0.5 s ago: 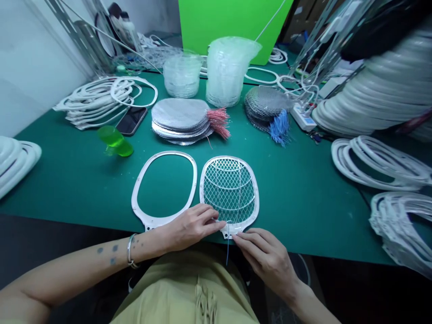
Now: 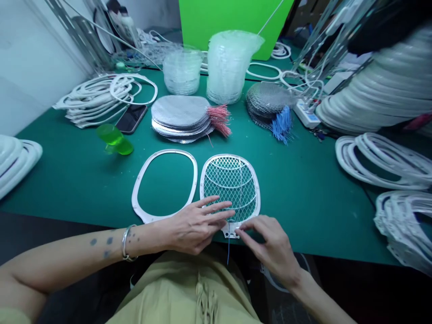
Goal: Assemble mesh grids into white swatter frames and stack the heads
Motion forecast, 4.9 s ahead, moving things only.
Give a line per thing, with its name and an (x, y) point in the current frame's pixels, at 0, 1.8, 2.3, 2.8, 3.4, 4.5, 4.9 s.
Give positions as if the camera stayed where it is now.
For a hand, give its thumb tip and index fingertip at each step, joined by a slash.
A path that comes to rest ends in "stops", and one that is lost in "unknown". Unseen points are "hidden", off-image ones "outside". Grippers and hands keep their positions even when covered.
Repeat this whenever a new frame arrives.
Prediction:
white swatter frame with ribbed mesh: (230, 190) (280, 204) stops
diamond mesh with blue wire: hidden (271, 92) (271, 93) (298, 50) (226, 156) (208, 187) (205, 186)
left hand: (214, 234)/(228, 225) (217, 199)/(214, 176) unknown
right hand: (239, 231)/(242, 231) (286, 101)/(290, 101) (297, 91)/(299, 94) (318, 47)/(314, 53) (231, 182)/(232, 173) (206, 208)/(215, 201) (204, 207)/(213, 202)

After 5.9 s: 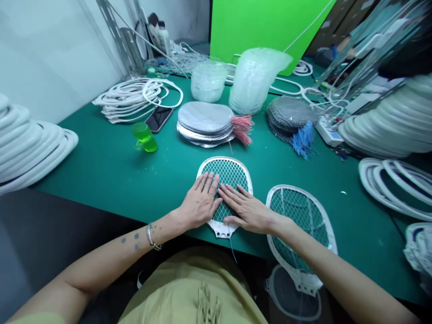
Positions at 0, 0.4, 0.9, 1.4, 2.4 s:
left hand: (222, 200)/(220, 178) (229, 258)/(241, 258) (223, 259)/(231, 262) (229, 255)/(231, 258) unknown
right hand: (223, 221)/(216, 191) (226, 217)/(218, 191) (225, 227)/(218, 191) (225, 230)/(218, 191) unknown

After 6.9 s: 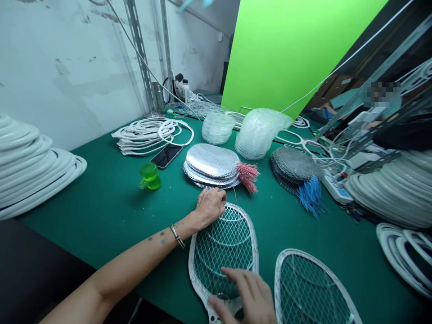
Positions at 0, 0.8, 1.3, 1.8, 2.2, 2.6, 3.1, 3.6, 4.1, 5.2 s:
right hand: (217, 290)/(226, 270) (232, 202)/(232, 205) (232, 203)/(233, 206) (233, 203)/(234, 206) (233, 201)/(234, 205) (227, 224)/(228, 212) (236, 206)/(237, 202) (236, 202)/(234, 205) (236, 204)/(236, 207) (236, 205)/(237, 207)

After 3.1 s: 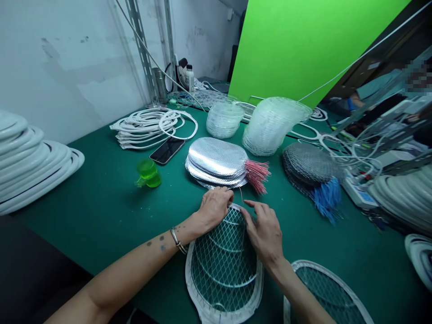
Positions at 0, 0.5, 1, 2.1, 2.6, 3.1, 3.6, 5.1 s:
translucent ribbed plastic spacer: (225, 256) (225, 256) (225, 257) (226, 261) (231, 266) stops
left hand: (227, 200)/(230, 204) (226, 200)/(228, 203) (227, 202)/(229, 204) (223, 205)/(227, 207) (217, 255)/(217, 250) (201, 307)/(218, 311) (206, 313)/(223, 315) (217, 189)/(220, 180)
right hand: (242, 210)/(243, 205) (241, 205)/(240, 207) (242, 207)/(241, 210) (241, 208)/(243, 210) outside/(249, 323) outside outside (263, 306)/(255, 292)

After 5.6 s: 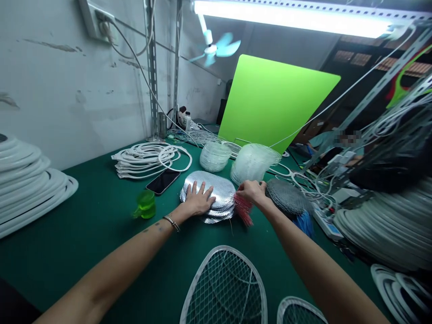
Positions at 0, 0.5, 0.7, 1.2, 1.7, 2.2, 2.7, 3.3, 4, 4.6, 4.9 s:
white swatter frame: (225, 297) (225, 297) (225, 297) outside outside (228, 321) stops
diamond mesh with blue wire: (225, 296) (225, 296) (225, 296) outside (224, 317) hidden hidden hidden hidden hidden hidden
translucent ribbed plastic spacer: (225, 296) (225, 296) (225, 296) (224, 310) (221, 301) hidden hidden hidden hidden hidden hidden
silver perforated mesh with red wire: (210, 187) (216, 187) (228, 272) outside outside (224, 307) (224, 306) (226, 302) stops
left hand: (216, 196)/(212, 186) (207, 199)/(218, 194) (209, 290)/(224, 291) outside/(222, 282) outside/(215, 281) (191, 267)/(205, 257) (205, 280)/(215, 273) (236, 290)/(240, 261) (240, 288)/(239, 260) (234, 291)/(236, 258) (217, 261)/(218, 236)
right hand: (236, 189)/(240, 188) (256, 192)/(244, 203) (261, 323)/(256, 312) outside outside outside outside outside outside outside/(231, 298) outside/(216, 290)

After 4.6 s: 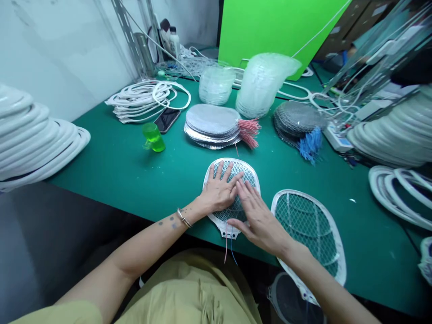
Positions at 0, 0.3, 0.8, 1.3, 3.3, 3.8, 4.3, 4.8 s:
white swatter frame with ribbed mesh: (308, 238) (308, 238) (308, 238) (308, 238) hidden hidden (254, 198) (232, 193)
left hand: (240, 189)/(241, 171) (224, 170)/(224, 154) (225, 258)/(231, 257) (226, 254)/(235, 252) (209, 195)/(217, 181) (222, 201)/(228, 184) (218, 179)/(220, 172) (209, 170)/(206, 177)
right hand: (232, 220)/(236, 188) (223, 221)/(224, 187) (224, 223)/(217, 194) (225, 230)/(218, 193) unknown

